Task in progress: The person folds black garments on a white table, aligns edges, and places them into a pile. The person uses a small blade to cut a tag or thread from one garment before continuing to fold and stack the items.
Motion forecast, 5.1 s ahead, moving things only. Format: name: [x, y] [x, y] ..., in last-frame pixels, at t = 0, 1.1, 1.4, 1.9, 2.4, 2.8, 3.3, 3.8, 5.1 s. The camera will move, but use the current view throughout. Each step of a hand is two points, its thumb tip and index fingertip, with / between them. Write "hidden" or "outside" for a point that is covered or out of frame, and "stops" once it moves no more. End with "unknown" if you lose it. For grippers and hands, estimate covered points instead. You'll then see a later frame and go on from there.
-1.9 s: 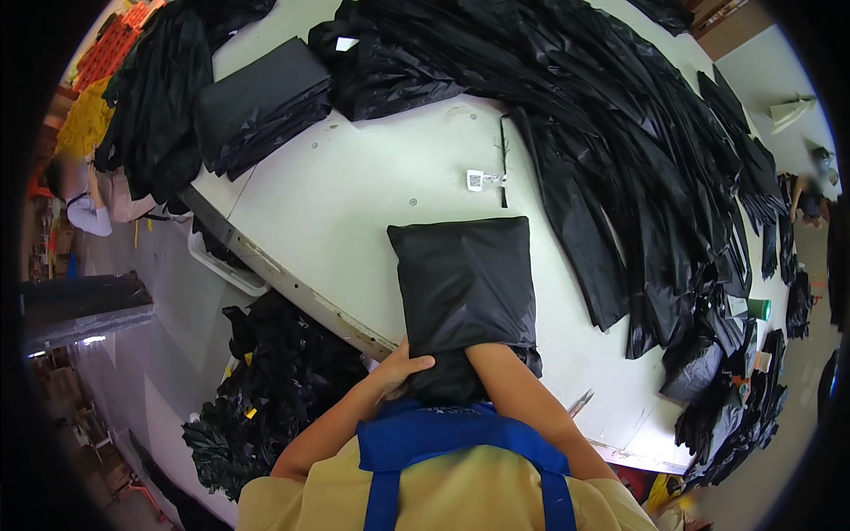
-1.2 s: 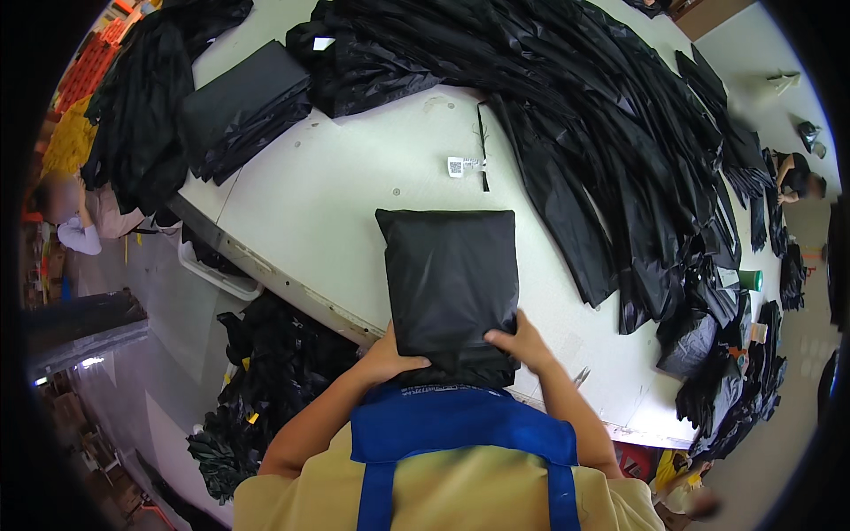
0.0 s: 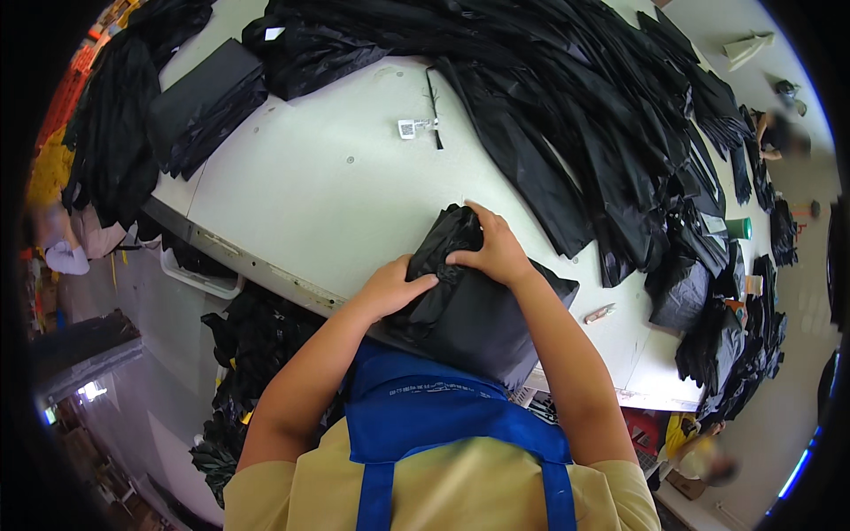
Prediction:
black pouch with folded garment inside: [475, 303] [485, 329] [493, 324] [494, 328] [495, 324] [485, 323] [493, 322] [492, 304] [509, 286]
left hand: [435, 282]/[421, 264] [468, 303]/[462, 304] [459, 288]/[462, 278] [479, 302]/[484, 309] [444, 296]/[455, 294] [464, 263]/[462, 252] [481, 269]/[474, 266] [416, 315]/[416, 311] [450, 301]/[448, 276]
right hand: [455, 260]/[470, 210] [493, 307]/[483, 264] [508, 309]/[501, 273] [519, 314]/[507, 268] [530, 292]/[514, 263] [503, 283]/[501, 264] [487, 268]/[507, 235] [482, 342]/[497, 295] [486, 263]/[506, 245]

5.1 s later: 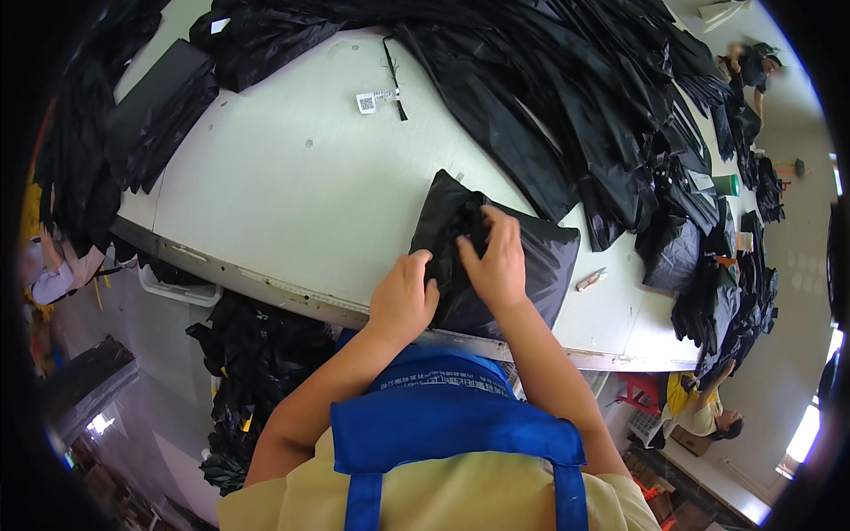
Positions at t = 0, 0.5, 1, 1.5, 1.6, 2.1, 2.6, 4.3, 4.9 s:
left hand: [431, 281]/[426, 254] [425, 251]/[418, 242] [448, 267]/[443, 261] [443, 259]/[440, 250] [444, 258]/[440, 251] [439, 263]/[437, 251] [434, 290]/[395, 254] [334, 362]/[314, 347] [317, 409]/[315, 409]
right hand: [466, 236]/[486, 215] [445, 265]/[444, 231] [467, 266]/[471, 234] [444, 348]/[437, 339] [443, 348]/[437, 339] [448, 311]/[448, 304] [444, 212]/[451, 195] [476, 365]/[471, 352] [325, 346]/[315, 341]

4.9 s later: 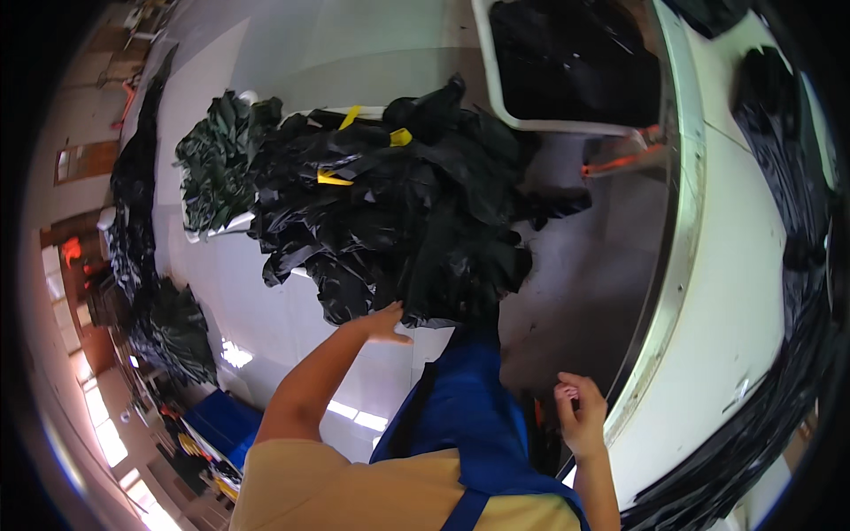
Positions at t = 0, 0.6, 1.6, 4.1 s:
crumpled black garment: [359, 157] [355, 165] [318, 129] hidden
left hand: [407, 313]/[402, 305] [380, 189]/[371, 185] [319, 148]/[307, 119] unknown
right hand: [568, 393]/[570, 378] [649, 340]/[671, 317] [452, 234]/[453, 231] unknown

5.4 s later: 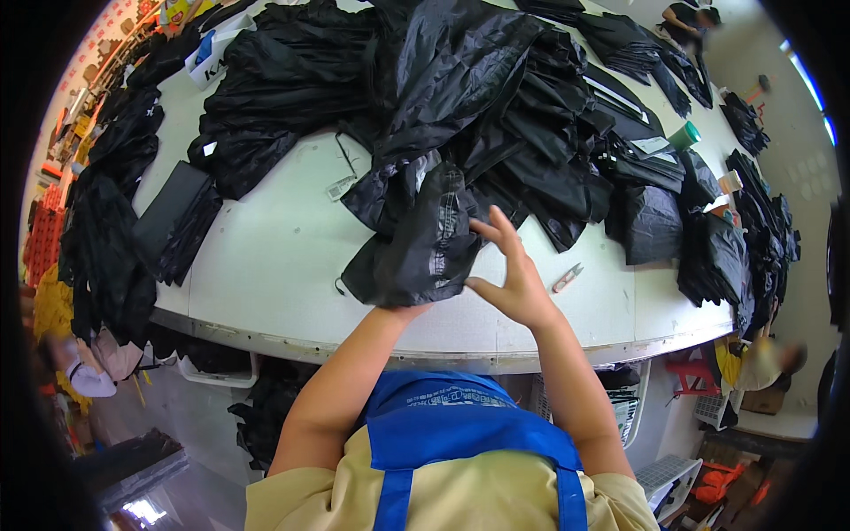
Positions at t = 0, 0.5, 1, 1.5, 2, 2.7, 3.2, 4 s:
black hooded rain jacket: [428, 146] [409, 173] [425, 167] [447, 188] [446, 187] [441, 204] [439, 218] [429, 213]
left hand: [475, 258]/[463, 214] [478, 285]/[464, 240] [438, 282]/[425, 274] [387, 331]/[375, 307] [352, 314]/[354, 309] [348, 299]/[335, 307] [450, 345]/[453, 329] [347, 327]/[327, 319]
right hand: [475, 280]/[496, 212] [484, 272]/[486, 233] [448, 301]/[485, 256] [543, 293]/[542, 277] [557, 281]/[545, 265] [487, 364]/[475, 360] [535, 288]/[525, 271] [424, 356]/[416, 322]

